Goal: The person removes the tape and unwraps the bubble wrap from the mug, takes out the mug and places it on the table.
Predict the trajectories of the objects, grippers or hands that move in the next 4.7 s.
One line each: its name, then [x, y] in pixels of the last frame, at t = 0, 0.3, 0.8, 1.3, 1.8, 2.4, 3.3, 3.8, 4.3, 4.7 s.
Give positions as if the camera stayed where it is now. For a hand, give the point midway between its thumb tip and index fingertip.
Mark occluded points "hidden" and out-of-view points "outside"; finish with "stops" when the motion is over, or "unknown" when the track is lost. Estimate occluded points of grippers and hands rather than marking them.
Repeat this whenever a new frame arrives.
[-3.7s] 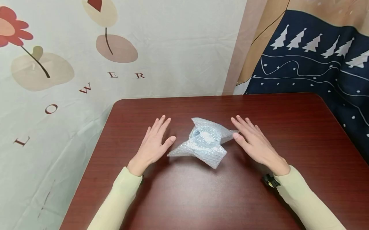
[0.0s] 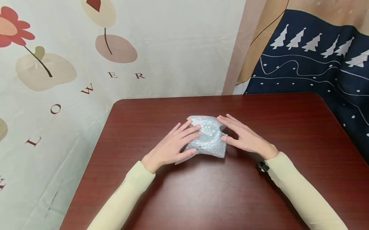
right hand: [215, 129] [216, 131] [211, 142] [206, 149] [206, 149] [206, 149] [207, 147] stops

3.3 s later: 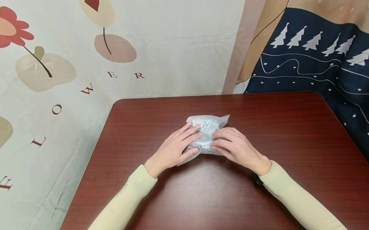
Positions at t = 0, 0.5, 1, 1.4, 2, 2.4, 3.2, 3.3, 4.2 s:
right hand: [207, 148] [208, 147] [208, 146] [207, 146] [208, 144] [209, 142] [209, 139] stops

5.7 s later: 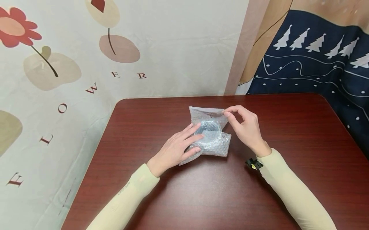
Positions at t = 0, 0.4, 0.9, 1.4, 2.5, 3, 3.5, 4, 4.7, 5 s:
strip of clear tape: [218, 114] [219, 105] [219, 100] [219, 99] hidden hidden hidden hidden hidden hidden
right hand: [220, 113] [220, 104] [222, 103] [220, 106] [216, 99] [219, 101] [217, 120] [216, 131] stops

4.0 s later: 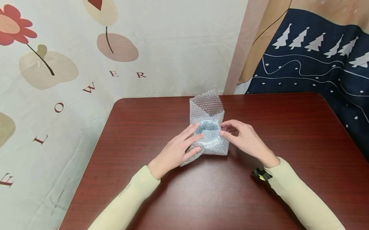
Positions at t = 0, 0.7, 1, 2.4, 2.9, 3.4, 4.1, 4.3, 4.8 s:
clear bubble wrap sheet: [208, 127] [208, 127] [208, 127] [209, 128] [210, 128] [211, 129] [210, 131] [210, 132] [209, 138]
right hand: [215, 130] [216, 133] [216, 133] [220, 135] [222, 137] [226, 142] [229, 150] [230, 153] [230, 164]

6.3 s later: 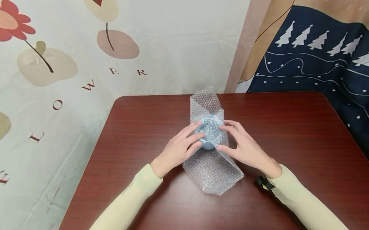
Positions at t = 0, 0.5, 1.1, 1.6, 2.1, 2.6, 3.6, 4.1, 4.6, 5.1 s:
clear bubble wrap sheet: [211, 148] [211, 149] [212, 149] [212, 149] [213, 150] [214, 150] [217, 152] [219, 152] [222, 150] [225, 151]
right hand: [214, 138] [210, 140] [212, 140] [214, 139] [217, 139] [218, 139] [233, 134] [239, 134] [247, 134] [255, 126]

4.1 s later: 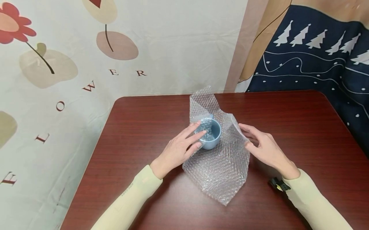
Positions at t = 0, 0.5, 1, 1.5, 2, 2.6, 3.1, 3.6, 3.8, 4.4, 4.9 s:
right hand: [238, 133] [245, 133] [253, 125] [259, 127] [261, 131] [260, 135] [262, 137] [261, 139] [261, 140] [259, 128] [247, 124]

